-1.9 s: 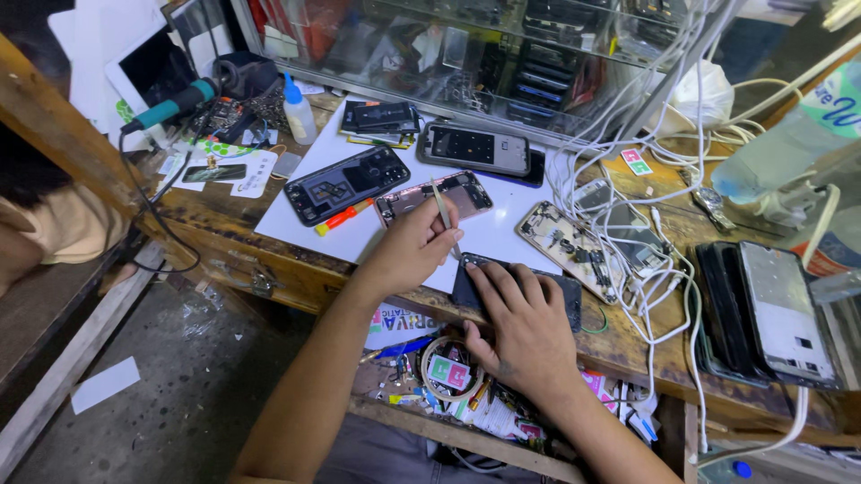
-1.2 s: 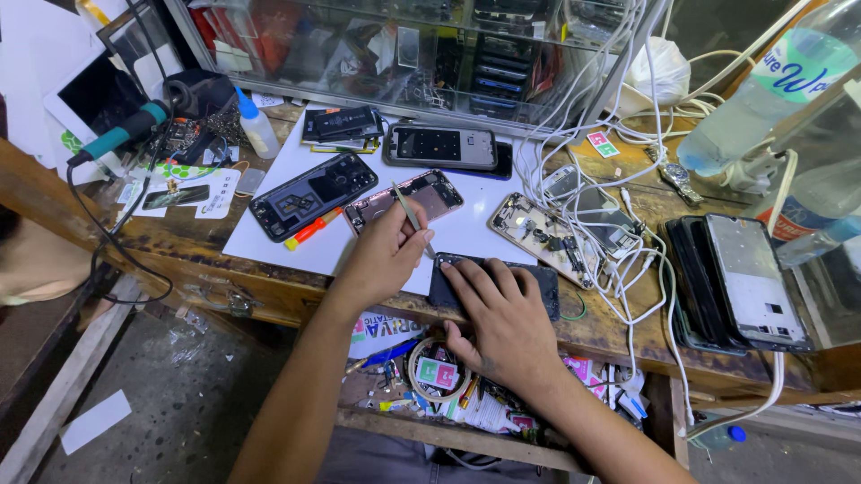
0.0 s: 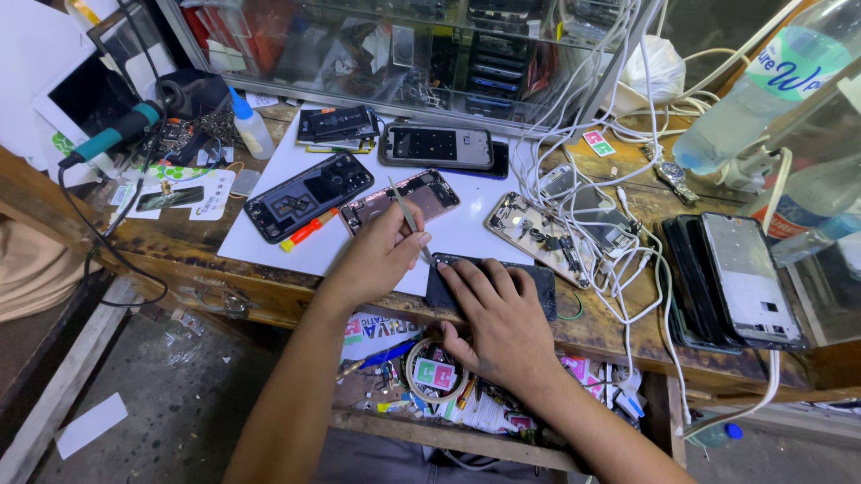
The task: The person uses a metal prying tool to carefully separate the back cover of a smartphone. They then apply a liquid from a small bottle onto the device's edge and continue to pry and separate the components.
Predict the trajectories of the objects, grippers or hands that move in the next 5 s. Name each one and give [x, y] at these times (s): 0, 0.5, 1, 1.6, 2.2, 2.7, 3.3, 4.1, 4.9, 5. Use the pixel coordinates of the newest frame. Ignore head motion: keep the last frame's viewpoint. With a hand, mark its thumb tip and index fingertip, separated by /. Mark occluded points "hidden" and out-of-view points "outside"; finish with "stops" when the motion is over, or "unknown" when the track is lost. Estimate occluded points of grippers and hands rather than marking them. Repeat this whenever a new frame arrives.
metal prying tool: [410, 221] [410, 219] [413, 220] [414, 219] [416, 217] [417, 221] [415, 220] [409, 224] [379, 306] [381, 304]
black phone screen panel: [491, 286] [491, 286] [489, 285] [491, 284] [493, 283] [492, 287] [493, 286] [494, 291] [461, 300] [455, 297]
left hand: [426, 235]/[417, 229] [428, 236]/[421, 229] [431, 241]/[424, 235] [432, 239]/[424, 235] [430, 236]/[424, 230] [435, 240]/[428, 235] [431, 237]/[424, 233] [426, 233]/[418, 226] [405, 312]/[405, 304] [409, 320]/[409, 311]
right hand: [445, 328]/[447, 264] [446, 326]/[448, 263] [443, 326]/[446, 262] [444, 327]/[448, 263] [445, 328]/[449, 262] [445, 329]/[449, 263] [445, 328]/[449, 263] [446, 330]/[450, 266] [449, 369]/[418, 354] [449, 367]/[421, 355]

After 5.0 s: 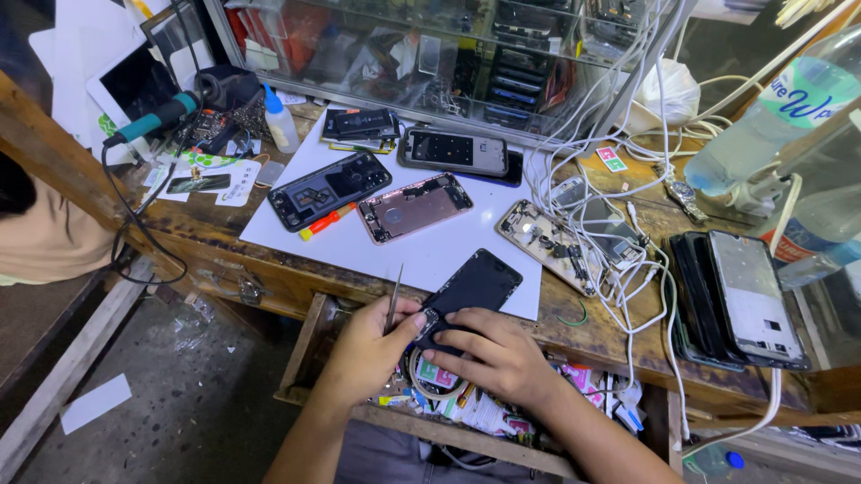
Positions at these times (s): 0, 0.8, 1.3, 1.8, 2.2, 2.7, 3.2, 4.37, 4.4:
metal prying tool: [393, 302] [398, 340] [409, 340] [407, 340] [413, 328] stops
black phone screen panel: [465, 298] [468, 288] [474, 293] [479, 309] [480, 311] [479, 310] [484, 308] [477, 311] [477, 311]
left hand: [419, 319]/[419, 311] [434, 337]/[424, 338] [443, 343]/[434, 338] [437, 341]/[435, 339] [435, 341]/[436, 338] [434, 339]/[436, 341] stops
right hand: [456, 365]/[431, 351] [461, 347]/[454, 320] [458, 344]/[460, 324] [458, 361]/[454, 340] stops

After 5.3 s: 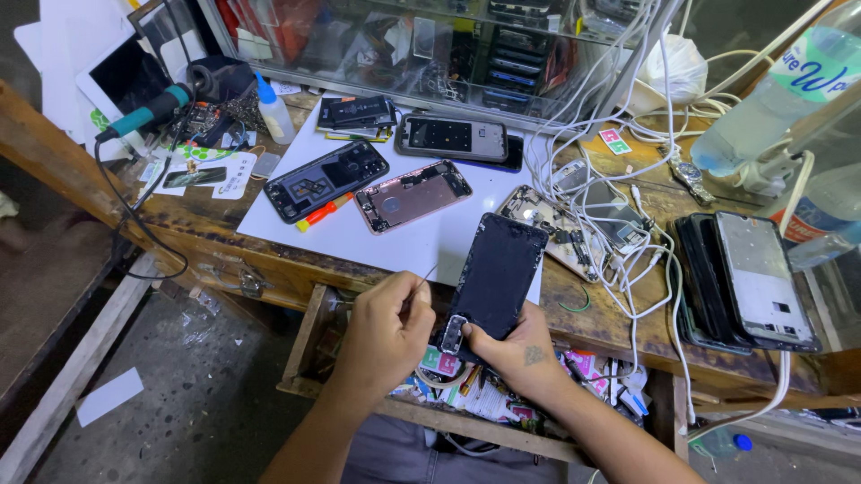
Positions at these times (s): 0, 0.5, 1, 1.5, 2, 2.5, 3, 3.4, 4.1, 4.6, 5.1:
metal prying tool: [414, 293] [420, 291] [416, 284] [436, 278] [454, 282] [421, 255] [407, 224] [417, 229] [340, 199] [249, 90] hidden
black phone screen panel: [494, 284] [482, 292] [479, 291] [478, 294] [481, 292] [480, 289] [472, 275] [486, 254] [489, 263] stops
left hand: [426, 293]/[420, 300] [449, 286]/[447, 289] [442, 287]/[445, 287] [443, 292]/[434, 295] [445, 293]/[440, 291] [423, 263]/[422, 259] [431, 234]/[431, 225] [433, 244]/[418, 249] [351, 193]/[381, 207] [291, 124]/[257, 106] [296, 144]/[265, 119]
right hand: [467, 329]/[468, 316] [461, 341]/[462, 302] [459, 341]/[460, 302] [457, 344]/[456, 305] [458, 340]/[460, 308] [459, 339]/[464, 295] [489, 331]/[481, 258] [521, 282]/[514, 227] [447, 304]/[443, 261] [448, 300]/[456, 275] [449, 301]/[457, 285]

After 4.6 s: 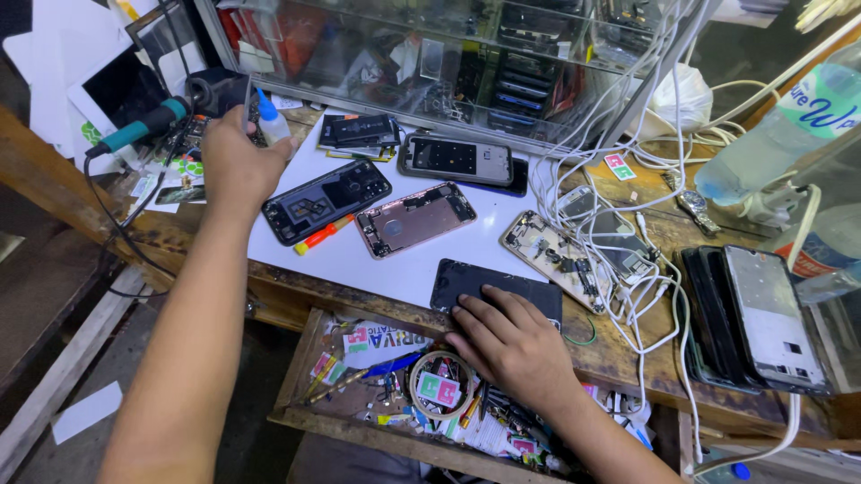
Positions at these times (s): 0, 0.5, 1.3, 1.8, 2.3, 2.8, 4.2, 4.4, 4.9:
small bottle with blue nozzle: [273, 126] [275, 147] [381, 325] [393, 310] [386, 336] [390, 356] [384, 358] [368, 341] [265, 138]
left hand: [289, 144]/[254, 124] [294, 167]/[263, 141] [393, 337]/[385, 301] [405, 321]/[397, 288] [396, 350]/[385, 313] [399, 369]/[390, 326] [394, 367]/[383, 327] [377, 349]/[368, 312] [278, 150]/[249, 124]
right hand: [452, 336]/[461, 310] [453, 337]/[462, 320] [455, 339]/[465, 317] [457, 341]/[466, 319] [457, 341]/[467, 317] [455, 341]/[468, 320] [454, 343]/[488, 330] [453, 342]/[488, 327] [457, 341]/[467, 307]

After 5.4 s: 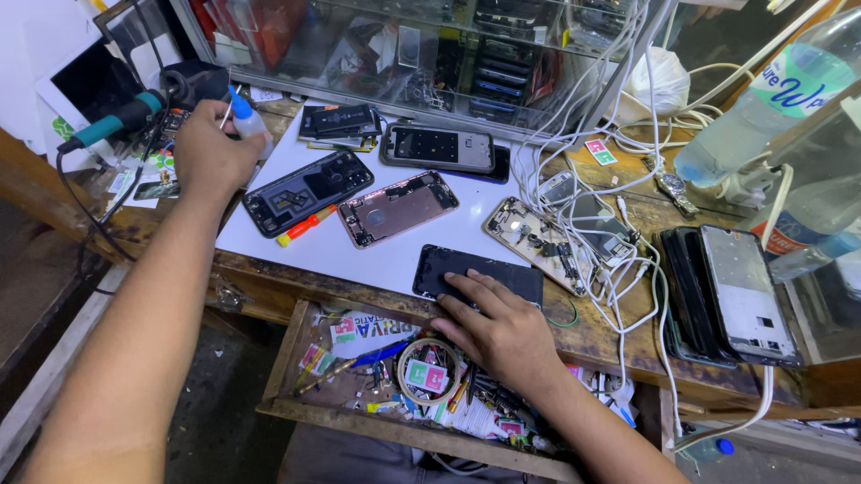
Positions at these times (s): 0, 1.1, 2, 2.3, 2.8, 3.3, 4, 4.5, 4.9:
metal prying tool: [226, 116] [399, 228] [398, 231] [398, 231] [402, 230] [403, 227] [410, 235] [415, 241] [406, 233]
left hand: [266, 139]/[234, 118] [407, 225]/[415, 239] [411, 234]/[410, 246] [412, 234]/[410, 247] [415, 235]/[412, 242] [417, 236]/[411, 244] [422, 241]/[416, 248] [425, 246]/[417, 253] [420, 242]/[414, 247]
right hand: [438, 325]/[446, 300] [434, 329]/[446, 281] [434, 326]/[441, 280] stops

